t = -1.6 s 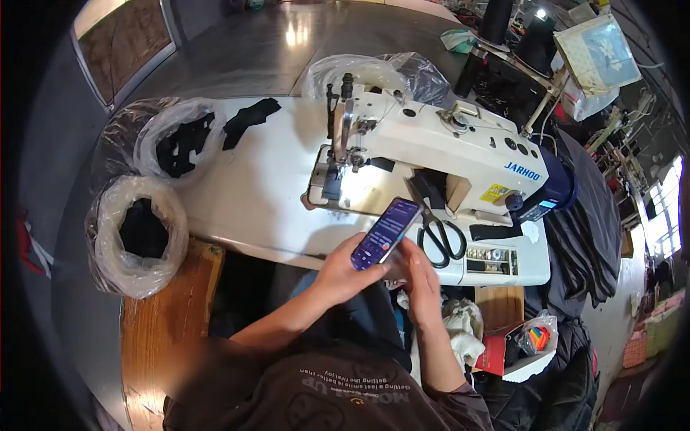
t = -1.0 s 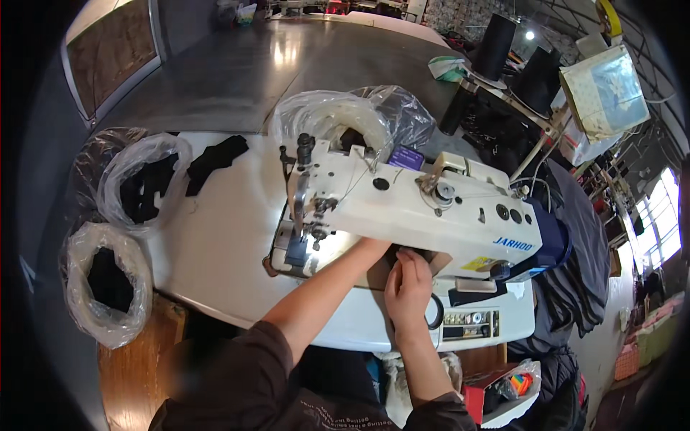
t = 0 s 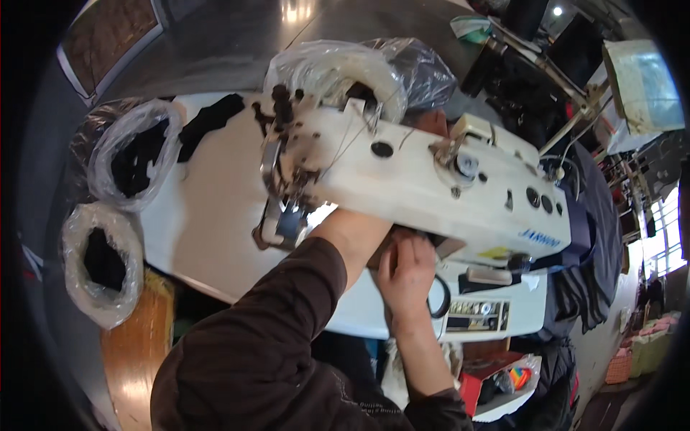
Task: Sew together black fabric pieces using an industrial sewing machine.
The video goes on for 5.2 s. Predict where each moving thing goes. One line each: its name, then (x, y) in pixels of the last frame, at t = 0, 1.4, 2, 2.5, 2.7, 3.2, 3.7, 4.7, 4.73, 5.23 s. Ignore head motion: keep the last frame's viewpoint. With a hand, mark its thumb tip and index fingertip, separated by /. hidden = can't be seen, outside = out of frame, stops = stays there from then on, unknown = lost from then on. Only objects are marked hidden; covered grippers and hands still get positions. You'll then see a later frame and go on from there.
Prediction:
black fabric strip: (289, 224) (289, 224) (289, 224) (289, 224) (289, 224) (298, 213) stops
left hand: (446, 144)/(440, 126) (353, 257)/(359, 243) (253, 166)/(253, 160) (258, 166)/(258, 157) (287, 188)/(296, 182) (299, 224)/(305, 218) (297, 225)/(302, 221) (304, 220)/(301, 213) (303, 220)/(301, 213) (290, 230)/(296, 223)
right hand: (392, 249)/(394, 238) (383, 200)/(398, 181) (381, 228)/(389, 209) (367, 213)/(372, 205) (353, 242)/(350, 229) (313, 249)/(308, 233) (318, 235)/(318, 227) (319, 240)/(312, 226) stops

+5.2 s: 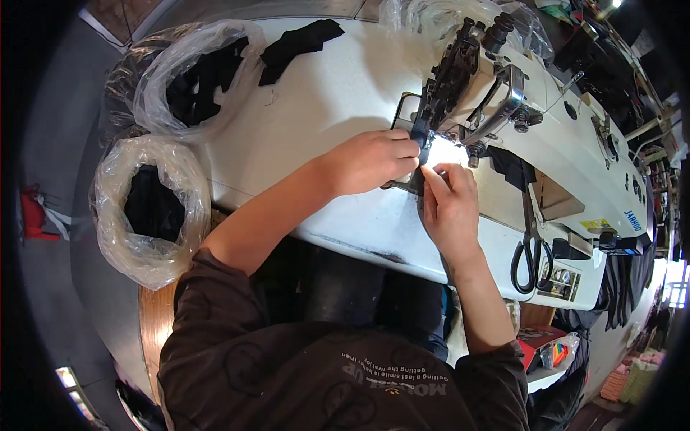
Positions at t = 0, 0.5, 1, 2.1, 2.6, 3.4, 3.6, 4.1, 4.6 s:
black fabric strip: (420, 145) (420, 141) (423, 134) (371, 130) (372, 118) (402, 201) (402, 199) (403, 159) (419, 139)
left hand: (395, 171)/(403, 164) (394, 170)/(406, 163) (386, 172)/(416, 148) (398, 166)/(414, 160) (399, 155)/(416, 145) (398, 178)/(403, 167) (396, 197)/(404, 168) (399, 164)/(406, 135) (207, 201)/(207, 205)
right hand: (432, 184)/(427, 169) (440, 188)/(424, 168) (441, 178)/(430, 156) (444, 181)/(429, 164) (442, 175)/(431, 155) (428, 177)/(431, 163) (423, 182)/(430, 164) (416, 174)/(422, 155) (435, 164)/(443, 148)

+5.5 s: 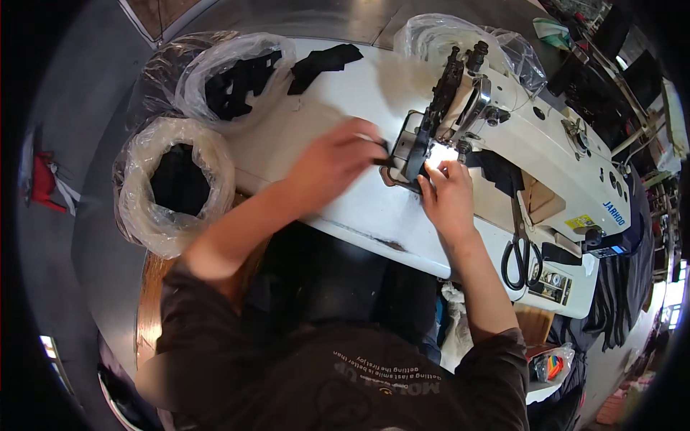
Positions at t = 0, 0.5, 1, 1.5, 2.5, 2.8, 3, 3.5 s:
black fabric strip: (417, 154) (420, 156) (422, 153) (421, 148) (429, 119) (423, 126) stops
small black fabric piece: (383, 157) (422, 174) (424, 176) (423, 169) hidden hidden hidden hidden
left hand: (363, 163)/(376, 155) (404, 182)/(414, 177) (405, 184)/(411, 179) (410, 185)/(414, 176) (413, 156)/(421, 146) (379, 126)/(377, 124) (280, 90)/(278, 90) (250, 95)/(249, 94)
right hand: (424, 180)/(431, 165) (433, 182)/(432, 167) (426, 185)/(432, 169) (424, 185)/(427, 177) (433, 177)/(433, 167) (439, 176)/(438, 170) stops

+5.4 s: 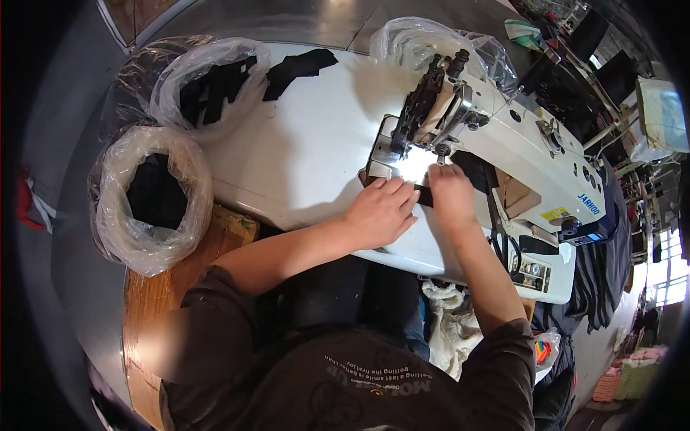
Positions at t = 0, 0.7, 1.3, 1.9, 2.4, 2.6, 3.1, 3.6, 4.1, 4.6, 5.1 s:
black fabric strip: (420, 194) (419, 188) (408, 182) (410, 184) (404, 176) (403, 175) (407, 174) (411, 176) (410, 166) (409, 154) (408, 150)
left hand: (411, 221)/(414, 195) (389, 159)/(398, 150) (379, 191)/(393, 180) (386, 173)/(384, 170) (389, 198)/(397, 181) (388, 198)/(396, 182) (388, 195)/(399, 180) (383, 186)/(395, 179) (379, 180)/(394, 171) (383, 170)/(395, 159) (387, 168)/(398, 155)
right hand: (435, 183)/(434, 172) (408, 203)/(409, 186) (407, 205)/(409, 185) (407, 203)/(409, 182) (411, 201)/(410, 180) (412, 203)/(411, 181) (413, 202)/(409, 181) (411, 201)/(410, 180) (410, 190)/(408, 171) (409, 184)/(414, 162) (407, 184)/(416, 159)

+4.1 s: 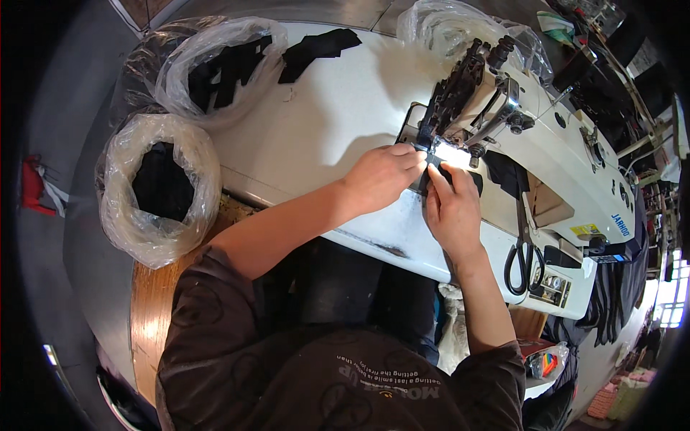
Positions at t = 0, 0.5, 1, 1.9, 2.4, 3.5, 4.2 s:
black-handled scissors: (523, 245) (523, 245) (523, 245) (523, 245) (517, 259) (537, 268) (532, 250)
black fabric strip: (428, 122) (428, 122) (428, 122) (424, 111) (352, 119) (323, 16) (315, 44)
black fabric strip: (437, 166) (436, 151) (436, 147) (426, 159) (420, 155) stops
left hand: (402, 175)/(418, 166) (406, 163)/(419, 152) (410, 162)/(423, 148) (416, 160)/(418, 155) (407, 143)/(412, 135) (327, 22)/(327, 13) (356, 61)/(357, 55)
right hand: (435, 188)/(434, 168) (434, 181)/(440, 158) (432, 181)/(443, 154) (457, 214)/(455, 197) (514, 276)/(522, 247) (527, 278)/(543, 266) (479, 195)/(492, 179)

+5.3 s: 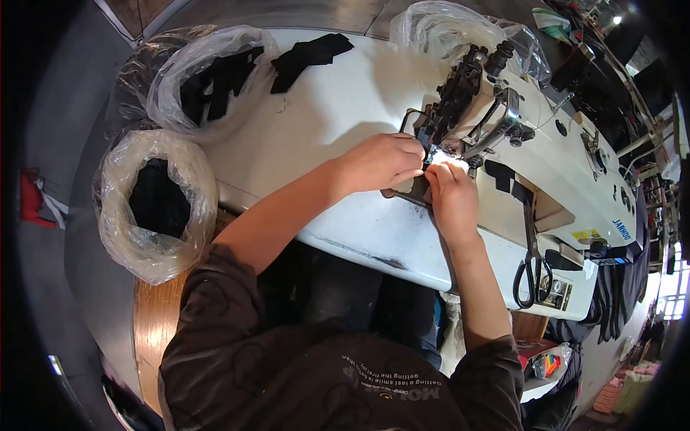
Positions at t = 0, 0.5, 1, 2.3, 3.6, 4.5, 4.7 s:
black fabric strip: (426, 157) (422, 158) (423, 152) (422, 142) (385, 144) (387, 132) (391, 131)
left hand: (411, 177)/(412, 170) (413, 164)/(414, 156) (393, 180)/(409, 169) (400, 166)/(415, 161) (398, 179)/(414, 170) (398, 164)/(418, 153) (395, 158)/(412, 146)
right hand: (430, 175)/(432, 169) (427, 189)/(428, 177) (430, 190)/(426, 174) (437, 188)/(429, 170) (436, 191)/(427, 175) (440, 185)/(435, 171) (440, 183)/(435, 172)

